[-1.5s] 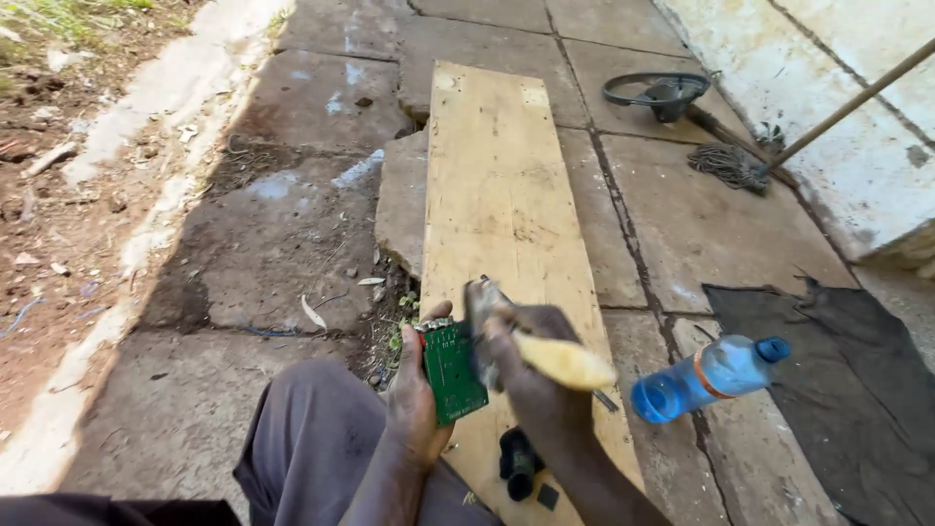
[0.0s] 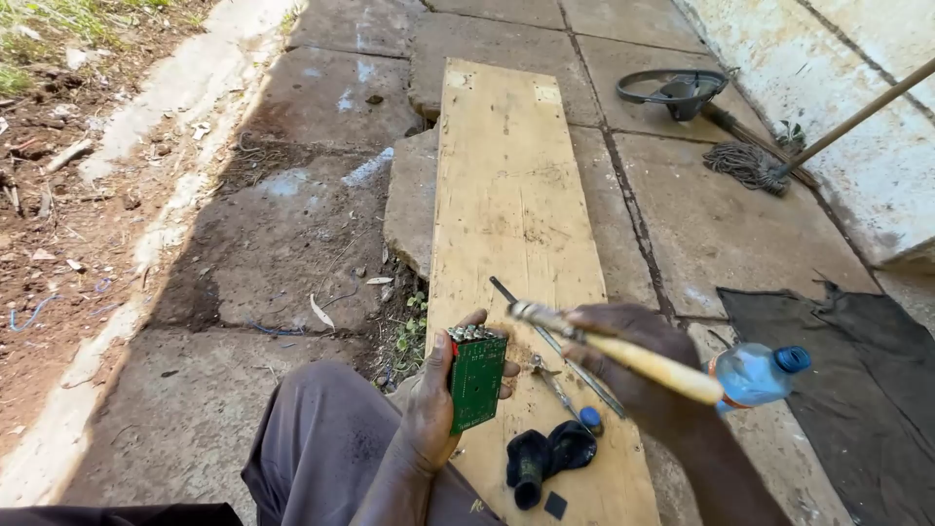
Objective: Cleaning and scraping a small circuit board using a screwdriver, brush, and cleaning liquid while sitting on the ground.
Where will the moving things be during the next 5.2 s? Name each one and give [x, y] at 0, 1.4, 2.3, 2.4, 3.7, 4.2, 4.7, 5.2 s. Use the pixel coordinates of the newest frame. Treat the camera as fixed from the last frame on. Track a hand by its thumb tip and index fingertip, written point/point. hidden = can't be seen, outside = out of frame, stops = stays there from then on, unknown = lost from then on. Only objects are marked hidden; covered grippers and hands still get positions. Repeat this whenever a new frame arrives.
green circuit board: [476, 378] [465, 370] [341, 480] [337, 493] [263, 510] [250, 503] [201, 510] [201, 496]
wooden-handled paintbrush: [599, 342] [514, 380] stops
screwdriver with taped handle: [552, 383] [567, 394] [415, 465] [413, 485] [377, 410] [362, 423] [388, 452] [396, 469]
left hand: [441, 331]/[483, 309] [425, 322]/[464, 303] [279, 431]/[359, 378] [273, 440]/[352, 387] [161, 473]/[286, 413] [165, 486]/[276, 425] outside/[248, 418] outside/[238, 413]
right hand: [561, 359]/[565, 331] [576, 410]/[586, 417] [356, 473]/[330, 441] [343, 494]/[305, 469] [324, 453]/[326, 423] [309, 471]/[310, 445] [331, 497]/[336, 463] [335, 495]/[341, 466]

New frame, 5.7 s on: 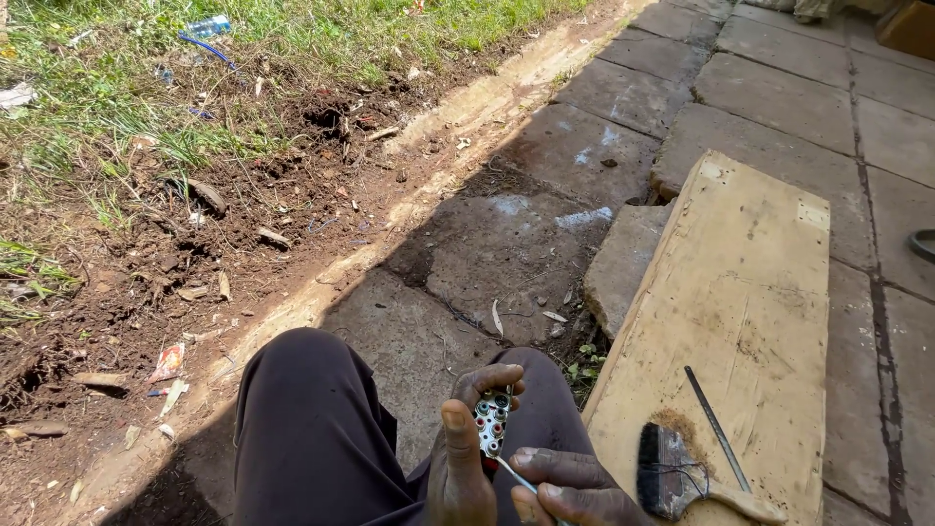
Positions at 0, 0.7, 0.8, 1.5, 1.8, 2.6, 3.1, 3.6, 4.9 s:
green circuit board: [491, 431] [503, 451] [502, 451] [498, 450] [494, 452] [489, 453] [492, 463] [492, 467] [496, 472]
screwdriver with taped handle: [555, 507] [580, 512] [577, 511] [560, 515] [562, 519] [566, 522] [587, 477] [589, 489] [595, 476]
left hand: [438, 416]/[515, 381] [436, 398]/[528, 393] [437, 399]/[529, 391] [446, 398]/[523, 389] [442, 395]/[520, 385] [446, 399]/[522, 388] [445, 401]/[517, 389] [451, 405]/[522, 393] [452, 411]/[521, 392]
right hand: [525, 504]/[546, 487] [523, 478]/[545, 473] [522, 479]/[544, 473] [497, 473]/[523, 479] [499, 480]/[529, 479] [493, 479]/[518, 474] [509, 466]/[539, 454] [503, 470]/[538, 464] [516, 469]/[545, 461]

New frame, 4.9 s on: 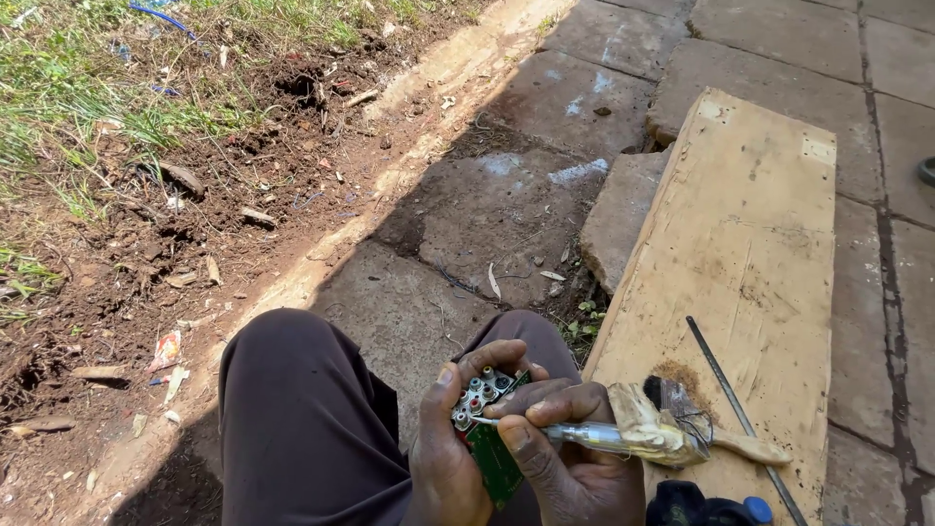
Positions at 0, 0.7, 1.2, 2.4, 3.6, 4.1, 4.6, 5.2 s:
green circuit board: [492, 435] [503, 437] [504, 426] [509, 431] [512, 444] [513, 446] [517, 451] [515, 454]
screwdriver with taped handle: [595, 435] [650, 431] [665, 420] [679, 410] [653, 410] [622, 421] [610, 430] [601, 435]
left hand: [443, 377]/[515, 352] [438, 375]/[515, 349] [447, 393]/[538, 365] [444, 401]/[533, 388] [417, 357]/[509, 362] [425, 352]/[521, 363] [443, 351]/[535, 376] [444, 354]/[532, 377]
right hand: [511, 433]/[541, 423] [578, 423]/[606, 414] [597, 407]/[619, 402] [621, 402]/[620, 395] [578, 402]/[590, 384] [556, 424]/[574, 391] [555, 439]/[572, 415] [548, 435]/[558, 416]

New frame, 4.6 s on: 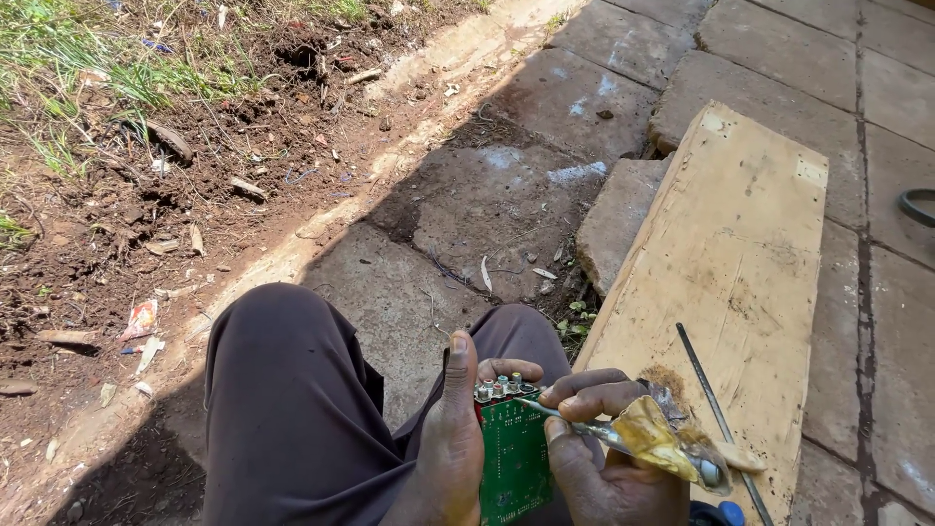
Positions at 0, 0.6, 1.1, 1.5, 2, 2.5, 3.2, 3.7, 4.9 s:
green circuit board: [513, 450] [511, 452] [499, 451] [505, 448] [502, 448] [494, 439] [505, 439] [498, 437] [507, 443]
screwdriver with taped handle: [611, 434] [601, 438] [569, 468] [603, 459] [584, 468] [569, 484] [595, 485] [562, 496] [573, 496]
left hand: [445, 345]/[534, 376] [445, 348]/[531, 377] [427, 346]/[525, 372] [420, 347]/[529, 370] [431, 352]/[536, 379] [420, 355]/[523, 369] [428, 361]/[526, 370] [434, 361]/[526, 374] [449, 358]/[533, 375]
right hand: [554, 440]/[574, 417] [547, 436]/[561, 417] [512, 443]/[531, 444] [542, 439]/[568, 436] [527, 454]/[547, 446] [504, 459]/[521, 456] [537, 456]/[566, 460] [510, 465]/[525, 461] [526, 479]/[531, 458]

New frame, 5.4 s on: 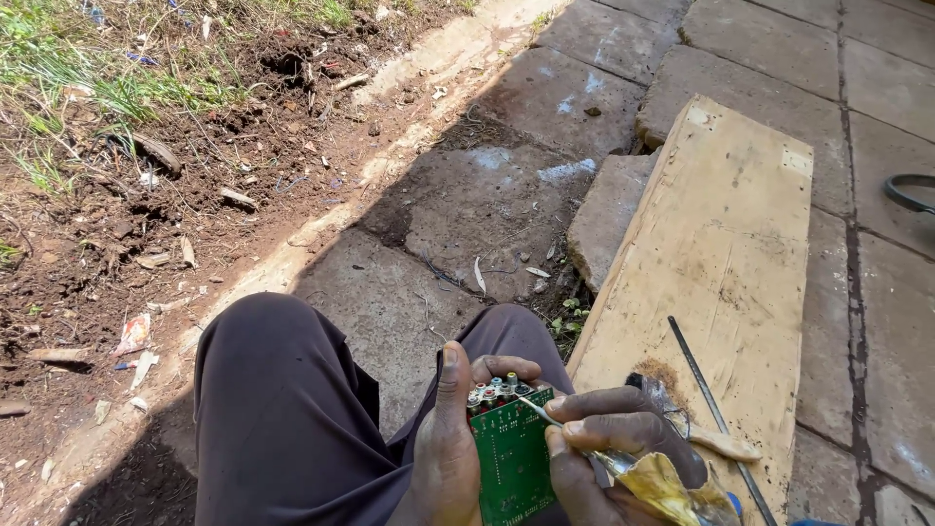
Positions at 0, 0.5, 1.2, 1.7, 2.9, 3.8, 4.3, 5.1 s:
green circuit board: [511, 450] [502, 449] [505, 457] [497, 451] [519, 414] [507, 403] stops
screwdriver with taped handle: [612, 462] [587, 482] [595, 490] [564, 493] [618, 415] [618, 458] [620, 449] [607, 446]
left hand: [440, 351]/[531, 371] [434, 357]/[524, 370] [446, 371]/[544, 391] [442, 372]/[526, 381] [490, 371]/[479, 323] [527, 398]/[516, 357] [526, 402]/[519, 360] [523, 394]/[511, 364]
right hand: [554, 446]/[578, 445] [532, 453]/[559, 449] [549, 495]/[570, 461] [527, 474]/[547, 467] [566, 405]/[572, 382] [577, 447]/[576, 417] [579, 437]/[556, 413] [568, 422]/[544, 399]

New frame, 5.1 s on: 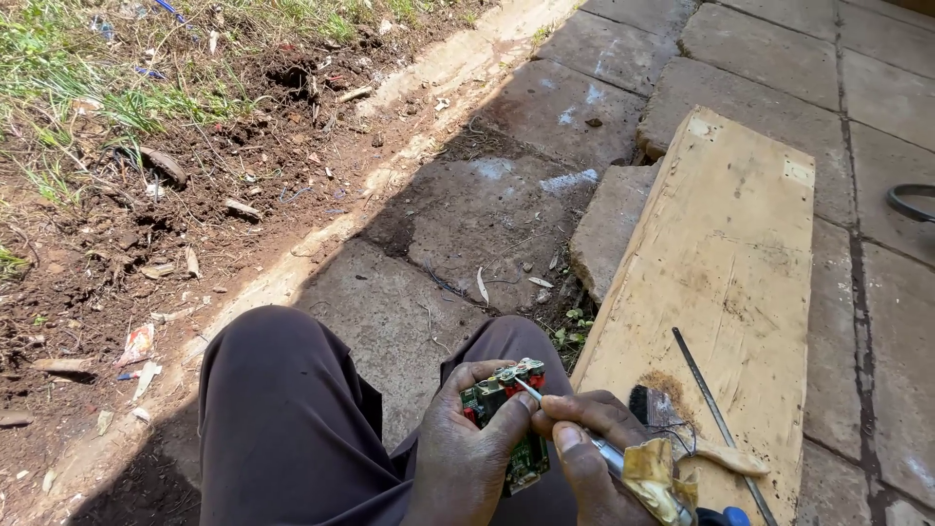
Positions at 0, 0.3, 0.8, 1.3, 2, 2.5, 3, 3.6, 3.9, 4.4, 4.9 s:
green circuit board: [510, 416] [502, 398] [503, 390] [500, 381] [502, 385] [501, 388] [501, 393] [503, 395] [504, 394] [505, 406] [504, 398]
screwdriver with taped handle: [611, 456] [608, 448] [594, 446] [550, 480] [578, 468] [553, 491] [612, 476] [591, 472] [565, 488] [604, 478] [615, 461]
left hand: [526, 402]/[514, 372] [530, 404]/[515, 369] [531, 405]/[509, 363] [527, 403]/[507, 353] [530, 413]/[508, 353] [528, 417]/[515, 361] [533, 405]/[517, 365] [518, 398]/[514, 360] [514, 397]/[514, 364] stops
right hand: [571, 431]/[548, 407] [570, 442]/[554, 409] [554, 442]/[539, 409] [511, 455]/[512, 426] [533, 445]/[527, 415] [506, 463]/[510, 433] [563, 459]/[567, 428] [547, 443]/[536, 408] [522, 444]/[525, 420] [556, 454]/[540, 410] [571, 453]/[560, 413]

